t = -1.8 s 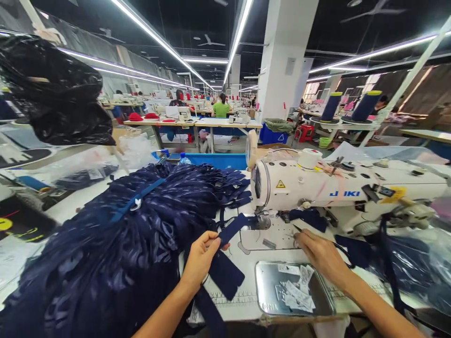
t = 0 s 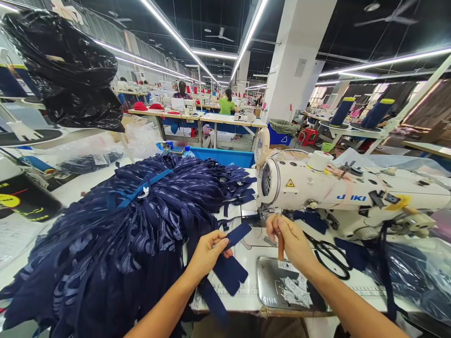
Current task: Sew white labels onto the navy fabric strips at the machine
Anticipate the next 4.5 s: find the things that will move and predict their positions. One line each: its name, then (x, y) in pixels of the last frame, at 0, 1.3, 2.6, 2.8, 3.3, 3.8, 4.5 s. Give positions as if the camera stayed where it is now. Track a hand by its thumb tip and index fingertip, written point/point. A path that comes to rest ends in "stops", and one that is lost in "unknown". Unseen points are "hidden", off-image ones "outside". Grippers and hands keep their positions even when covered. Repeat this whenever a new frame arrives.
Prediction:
long navy fabric tab: (238, 234) (212, 211) (206, 219) (210, 216) (228, 225) (230, 256) (233, 270)
wooden-handled awl: (281, 244) hidden (243, 232) (243, 225) hidden hidden hidden
navy garment strap with white label: (213, 300) (207, 242) (201, 260) (203, 252) (210, 247) (220, 249) (219, 256)
left hand: (232, 239)/(230, 246) (211, 222)/(210, 227) (201, 240)/(201, 241) (205, 232)/(206, 235) (221, 239)/(220, 243) (230, 250)/(228, 258) (230, 259)/(229, 269)
right hand: (278, 217)/(274, 234) (225, 334)/outside (245, 241)/(246, 244) (241, 244)/(241, 249) (233, 235)/(230, 240) (234, 244)/(234, 250) (238, 252)/(235, 259)

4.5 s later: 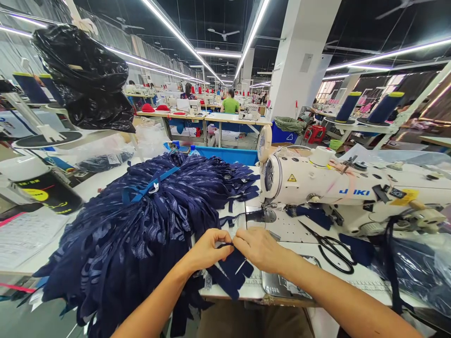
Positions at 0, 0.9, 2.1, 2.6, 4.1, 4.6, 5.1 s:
long navy fabric tab: (236, 258) (244, 259) (264, 238) (272, 236) (272, 252) (265, 243) (268, 237)
wooden-handled awl: hidden hidden (292, 239) (296, 242) (275, 229) hidden hidden
navy garment strap with white label: (223, 245) (217, 250) (238, 238) (244, 230) (252, 235) (256, 243) (257, 236)
left hand: (233, 249)/(232, 257) (229, 255)/(222, 259) (249, 240)/(243, 252) (252, 232)/(252, 235) (258, 240)/(260, 246) (260, 250)/(257, 258) (264, 245)/(261, 252)
right hand: (241, 242)/(238, 249) (259, 234)/(256, 240) (270, 240)/(273, 253) (277, 240)/(281, 253) (266, 241)/(260, 244) (274, 242)/(275, 249) (276, 235)/(276, 241)

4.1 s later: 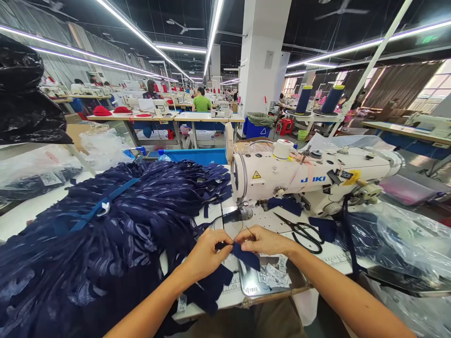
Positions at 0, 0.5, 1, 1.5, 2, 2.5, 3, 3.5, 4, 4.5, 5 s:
long navy fabric tab: (247, 256) (240, 247) (243, 240) (236, 226) (236, 236) (233, 260) (235, 254) (233, 228) (250, 236) (244, 244) (253, 234)
wooden-handled awl: (248, 231) hidden hidden hidden (257, 223) (241, 233) hidden hidden hidden hidden hidden
navy garment strap with white label: (223, 245) (227, 253) (228, 245) (217, 233) (217, 239) (218, 242) (219, 239) (217, 239) (221, 238) (209, 232) hidden
left hand: (232, 247)/(235, 253) (235, 257)/(232, 267) (238, 251)/(236, 259) (228, 236)/(228, 240) (226, 240)/(228, 244) (223, 243)/(226, 245) (219, 238)/(221, 243) (218, 238)/(221, 244) (226, 240)/(228, 241) (246, 237)/(240, 242) (255, 239)/(253, 237)
right hand: (238, 247)/(235, 251) (250, 244)/(251, 251) (250, 237)/(252, 242) (260, 226)/(261, 226) (251, 224)/(256, 233) (229, 238)/(240, 241) (229, 237)/(239, 241) (234, 235)/(233, 241) (251, 224)/(260, 234) (259, 221)/(269, 230) (256, 241)/(259, 250)

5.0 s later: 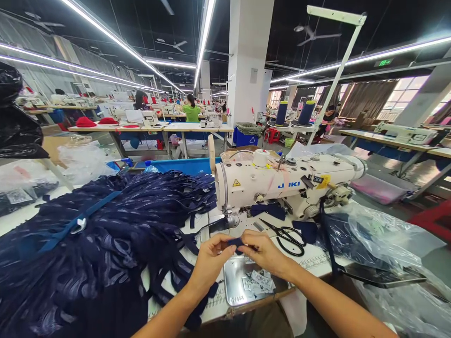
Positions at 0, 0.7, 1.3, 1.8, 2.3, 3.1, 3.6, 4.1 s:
long navy fabric tab: (236, 242) (257, 251) (284, 263) (315, 263) (334, 263) (367, 280) (376, 284) (407, 307)
wooden-handled awl: hidden hidden (319, 273) (356, 279) (378, 282) (430, 322) (442, 336) outside
left hand: (237, 247)/(236, 245) (250, 262)/(249, 287) (269, 260)/(265, 284) (299, 259)/(297, 274) (320, 252)/(321, 266) (342, 253)/(343, 251) (358, 262)/(357, 260) (370, 275)/(366, 283)
right hand: (238, 250)/(242, 259) (264, 264)/(253, 251) (288, 262)/(293, 280) (319, 264)/(320, 282) (343, 265)/(340, 282) (380, 294)/(380, 279) (396, 307)/(392, 286) (415, 319)/(406, 309)

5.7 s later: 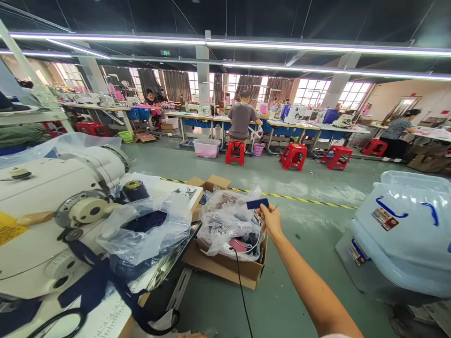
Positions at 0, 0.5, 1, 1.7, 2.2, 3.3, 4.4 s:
right hand: (259, 204)/(261, 208) (225, 238)/(222, 232) outside unknown

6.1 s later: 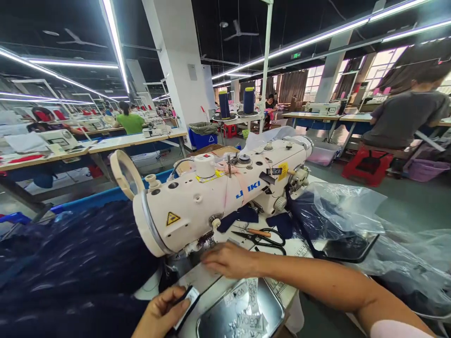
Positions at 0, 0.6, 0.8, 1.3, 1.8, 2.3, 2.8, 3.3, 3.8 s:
navy garment strap with white label: (189, 298) (201, 277) (199, 283) (198, 283) (197, 283) (197, 282) (196, 284) (195, 284) (196, 279)
short navy fabric tab: hidden (225, 240) (209, 266) (208, 268) (208, 270) (208, 263) (218, 271) (228, 274) (236, 270)
left hand: (196, 298)/(191, 306) (197, 287)/(197, 290) (196, 293)/(194, 296) (197, 293)/(194, 297) (195, 292)/(194, 298) (193, 294)/(192, 300) (191, 292)/(192, 301) (189, 292)/(192, 300) (186, 289)/(192, 294)
right hand: (205, 260)/(201, 263) (229, 230)/(222, 233) (212, 256)/(207, 260) (207, 271)/(209, 269) (207, 268)/(209, 271) (213, 259)/(207, 264) (221, 264)/(218, 273) (227, 263)/(228, 268) (244, 263)/(242, 270)

